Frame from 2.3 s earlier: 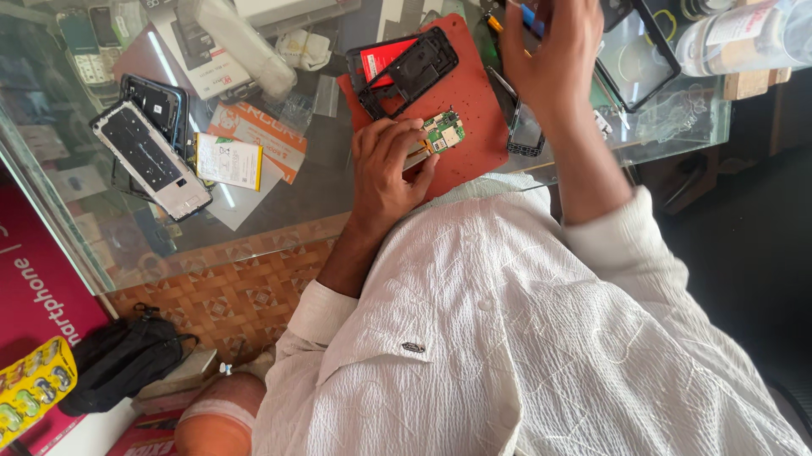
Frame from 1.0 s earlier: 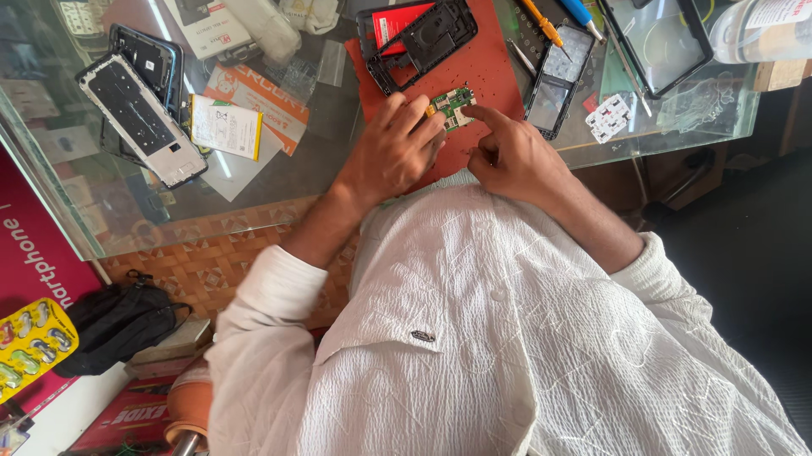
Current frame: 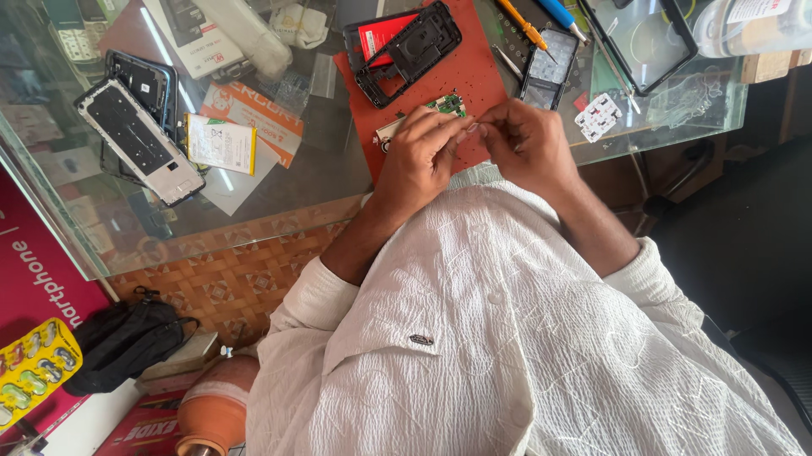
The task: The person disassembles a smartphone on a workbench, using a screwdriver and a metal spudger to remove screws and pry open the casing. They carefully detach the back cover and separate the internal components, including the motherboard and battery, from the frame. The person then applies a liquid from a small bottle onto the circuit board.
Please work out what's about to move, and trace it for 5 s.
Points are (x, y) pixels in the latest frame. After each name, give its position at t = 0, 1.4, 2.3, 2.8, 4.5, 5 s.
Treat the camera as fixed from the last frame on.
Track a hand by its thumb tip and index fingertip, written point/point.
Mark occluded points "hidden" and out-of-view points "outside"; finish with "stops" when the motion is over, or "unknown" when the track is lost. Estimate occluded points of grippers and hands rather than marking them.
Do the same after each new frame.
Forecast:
green circuit board with small screen: (431, 110) (441, 118) (441, 118) (441, 119) (450, 119) (451, 116)
small white SIM adapter: (476, 124) (500, 83) stops
small dropper bottle: hidden hidden (510, 161) (501, 145) (564, 69) hidden
left hand: (465, 134)/(468, 119) (444, 137)/(430, 92) (444, 134)/(426, 88) (450, 135)/(425, 89) (449, 139)/(444, 108) (448, 136)/(441, 103)
right hand: (485, 127)/(485, 124) (531, 13)/outside (504, 172)/(508, 138) (494, 158)/(503, 122) (555, 96)/(586, 48) unknown

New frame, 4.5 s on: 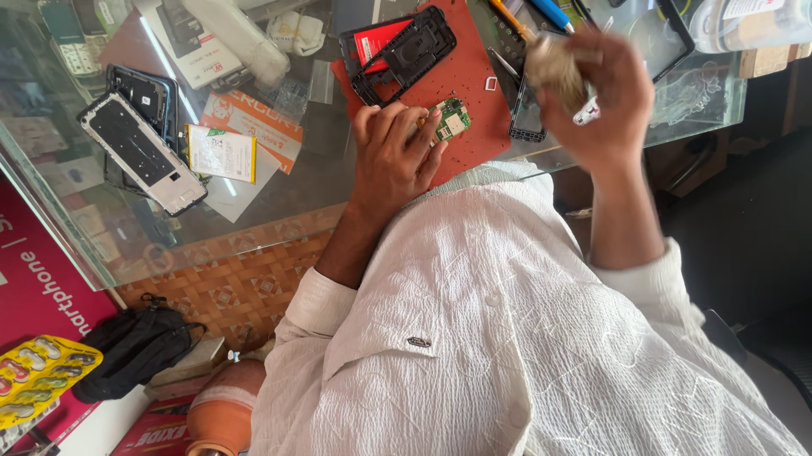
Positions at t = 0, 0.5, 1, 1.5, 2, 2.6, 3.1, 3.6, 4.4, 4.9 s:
blue-handled tool: (552, 13) (552, 13) (552, 13) (542, 1) (524, 101) (489, 139) (489, 129) (472, 123) (466, 141) (480, 145)
black keypad phone front casing: (527, 114) (527, 114) (527, 114) (515, 84) (508, 76) stops
left hand: (444, 142)/(438, 112) (443, 139)/(434, 107) (441, 138)/(430, 106) (446, 139)/(421, 94) (441, 136)/(419, 94) (441, 134)/(423, 96) (440, 134)/(423, 96) (441, 135)/(423, 97) (444, 136)/(414, 90) (445, 135)/(422, 92)

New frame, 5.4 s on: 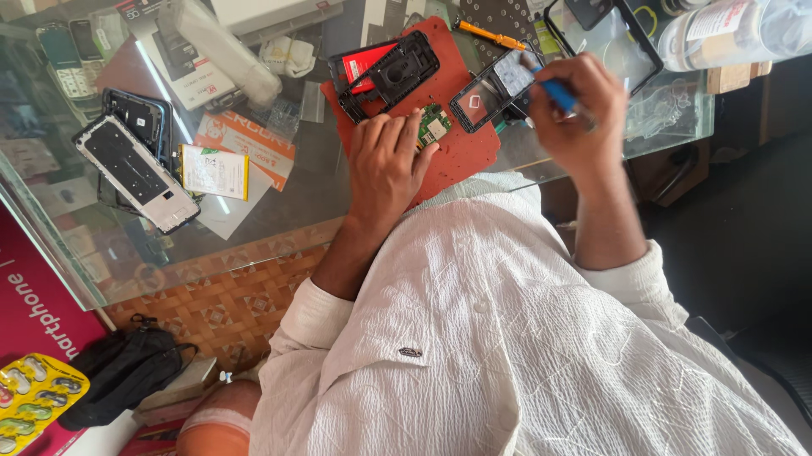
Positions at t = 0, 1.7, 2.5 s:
green circuit board with small screen: (431, 127) (392, 142) (406, 140)
left hand: (438, 146)/(417, 110) (376, 141)/(383, 120) (397, 150)/(398, 115)
right hand: (536, 87)/(540, 81) (458, 5)/outside (467, 164)/(472, 114)

